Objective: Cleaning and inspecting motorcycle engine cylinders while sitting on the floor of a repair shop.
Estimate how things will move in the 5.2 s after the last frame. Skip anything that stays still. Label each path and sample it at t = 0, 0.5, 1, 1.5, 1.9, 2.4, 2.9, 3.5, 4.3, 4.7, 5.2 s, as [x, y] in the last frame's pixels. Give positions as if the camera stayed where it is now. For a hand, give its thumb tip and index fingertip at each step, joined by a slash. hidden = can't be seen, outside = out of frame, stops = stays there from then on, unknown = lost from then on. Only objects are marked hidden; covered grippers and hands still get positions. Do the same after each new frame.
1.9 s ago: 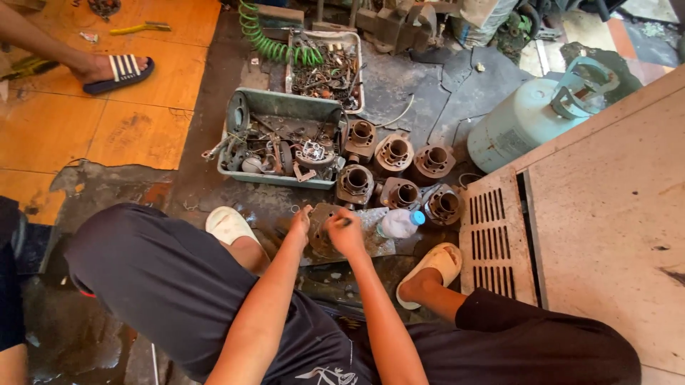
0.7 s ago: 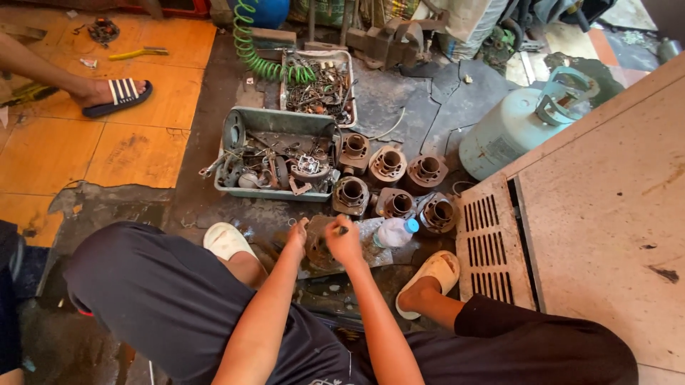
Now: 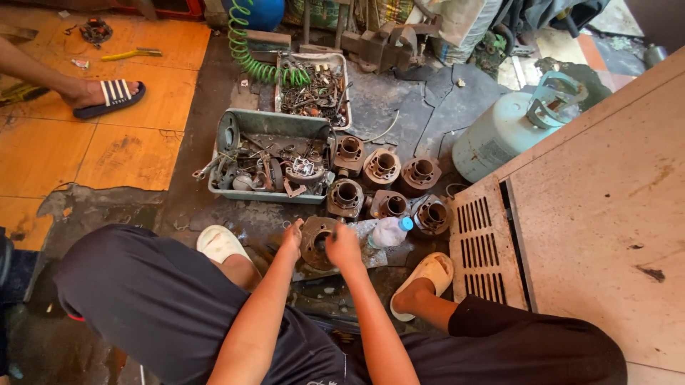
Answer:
wooden-handled brush with black tip: [333, 236] [341, 232] [326, 241] [346, 232] [331, 238] [341, 236] [331, 238] [334, 234] [320, 238] [319, 240] [313, 243]
right hand: [328, 237]/[333, 238] [332, 227]/[334, 231] [318, 241]/[320, 243] [336, 219]/[335, 224] [325, 228]/[324, 230] [333, 227]/[335, 227] [318, 233]/[319, 238] [329, 228]/[333, 220] [309, 242]/[312, 242] [311, 236]/[311, 236] [314, 235]/[318, 234]

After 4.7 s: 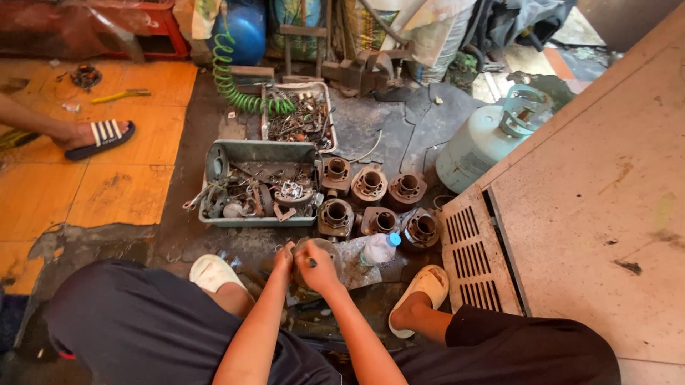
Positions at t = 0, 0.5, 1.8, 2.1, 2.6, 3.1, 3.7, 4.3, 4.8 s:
finned metal engine cylinder: [302, 272] [317, 255] [313, 266] [305, 274] [304, 270] [307, 268] [316, 262] [306, 268] [308, 266]
wooden-handled brush with black tip: [310, 261] [304, 264] [333, 253] [312, 265] [316, 263] [326, 257] [316, 275] [324, 258] [328, 254]
right hand: [302, 257]/[302, 258] [305, 257]/[309, 255] [327, 246]/[329, 245] [296, 263]/[299, 259] [301, 264]/[303, 263] [314, 251]/[319, 250] [307, 289]/[316, 283] [311, 250]/[313, 252] [315, 246]/[316, 249]

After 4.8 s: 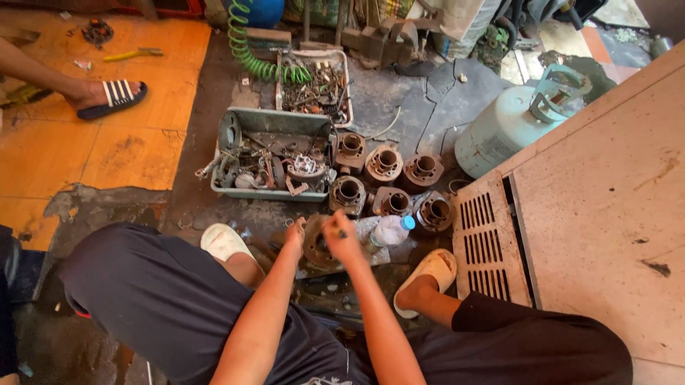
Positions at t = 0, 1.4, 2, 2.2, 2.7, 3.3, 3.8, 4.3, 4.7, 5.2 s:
finned metal engine cylinder: [317, 243] [332, 246] [325, 243] [326, 239] [332, 238] [332, 259] [326, 250] [327, 249] [330, 249] [329, 254]
wooden-handled brush with black tip: [339, 233] [372, 231] [367, 240] [370, 238] [377, 243] [371, 238] [365, 242] [346, 239] [357, 244] [350, 238]
left hand: [307, 218]/[307, 225] [326, 223]/[310, 221] [357, 264]/[335, 238] [348, 272]/[334, 249] [350, 237]/[330, 238] [342, 235]/[335, 243] [333, 222]/[327, 232] [338, 223]/[333, 233] [337, 220]/[331, 231] [345, 228]/[334, 234]
right hand: [326, 224]/[327, 227] [360, 223]/[361, 226] [359, 241]/[362, 243] [360, 240]/[362, 244] [363, 240]/[365, 246] [363, 233]/[361, 237] [358, 230]/[352, 234] [340, 240]/[342, 245] [338, 244]/[340, 243] [344, 242]/[349, 252]

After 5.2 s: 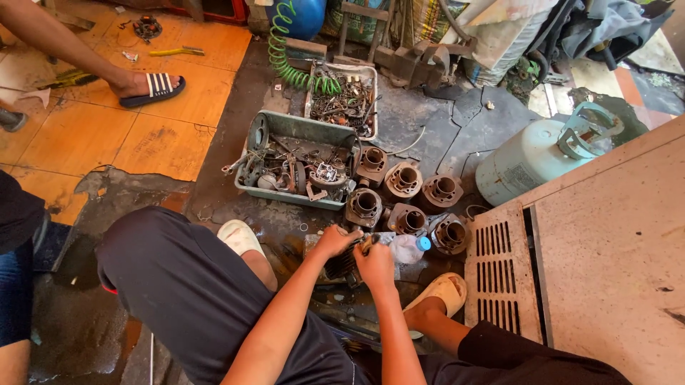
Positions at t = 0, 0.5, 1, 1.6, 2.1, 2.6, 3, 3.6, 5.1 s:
wooden-handled brush with black tip: [365, 247] [366, 249] [358, 248] [387, 250] [378, 256] [380, 252] [362, 257] [356, 263] [383, 260]
left hand: [360, 237]/[348, 241] [362, 238]/[352, 247] [356, 235]/[342, 247] [367, 238]/[353, 250] [372, 246]/[349, 243] [358, 244]/[346, 255] [354, 242]/[347, 247] [359, 245]/[348, 249] [361, 241]/[347, 251]
right hand: [359, 250]/[362, 260] [356, 254]/[360, 256] [343, 258]/[350, 260] [371, 250]/[366, 247] [356, 255]/[353, 254] [365, 250]/[364, 247] [348, 255]/[345, 254] [341, 265]/[339, 264] [366, 258]/[367, 258]

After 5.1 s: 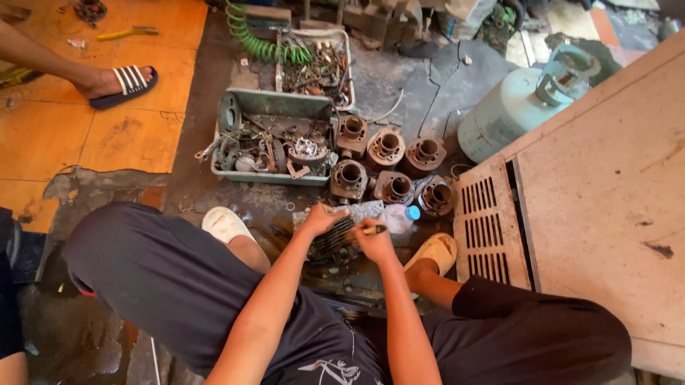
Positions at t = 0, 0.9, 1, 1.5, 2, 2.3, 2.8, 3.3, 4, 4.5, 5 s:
finned metal engine cylinder: [332, 236] [331, 235] [334, 235] [330, 239] [333, 239] [329, 240] [334, 240] [328, 226] [326, 222] stops
wooden-handled brush with black tip: [370, 230] [364, 226] [363, 226] [361, 230] [365, 224] [359, 230] [367, 221] [355, 226] [361, 228] [360, 226] [357, 225]
left hand: [347, 214]/[334, 225] [349, 213]/[339, 218] [349, 213]/[338, 218] [345, 214]/[335, 217] [344, 220]/[334, 228] [344, 215]/[329, 220] [347, 211]/[334, 220] [310, 207]/[310, 228] [295, 208]/[303, 224] stops
right hand: [354, 230]/[355, 229] [352, 224]/[349, 226] [355, 220]/[355, 221] [344, 233]/[345, 233] [359, 221]/[359, 223] [340, 233]/[338, 233] [355, 213]/[352, 218] [340, 219]/[338, 224] [353, 232]/[353, 236] [339, 220]/[339, 226] [343, 228]/[344, 233]

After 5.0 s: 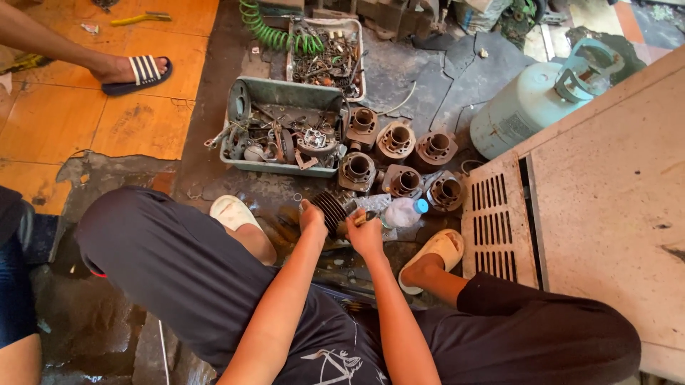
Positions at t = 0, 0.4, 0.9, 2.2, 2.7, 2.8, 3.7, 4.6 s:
wooden-handled brush with black tip: [363, 218] [361, 220] [356, 221] [352, 225] [351, 225] [345, 229] [344, 228] [349, 225]
right hand: [349, 222]/[349, 226] [346, 216]/[345, 219] [340, 217]/[340, 222] [337, 223]/[335, 223] [335, 220]/[332, 221] [337, 224]/[335, 228] [337, 228]/[337, 232] [334, 224]/[333, 225]

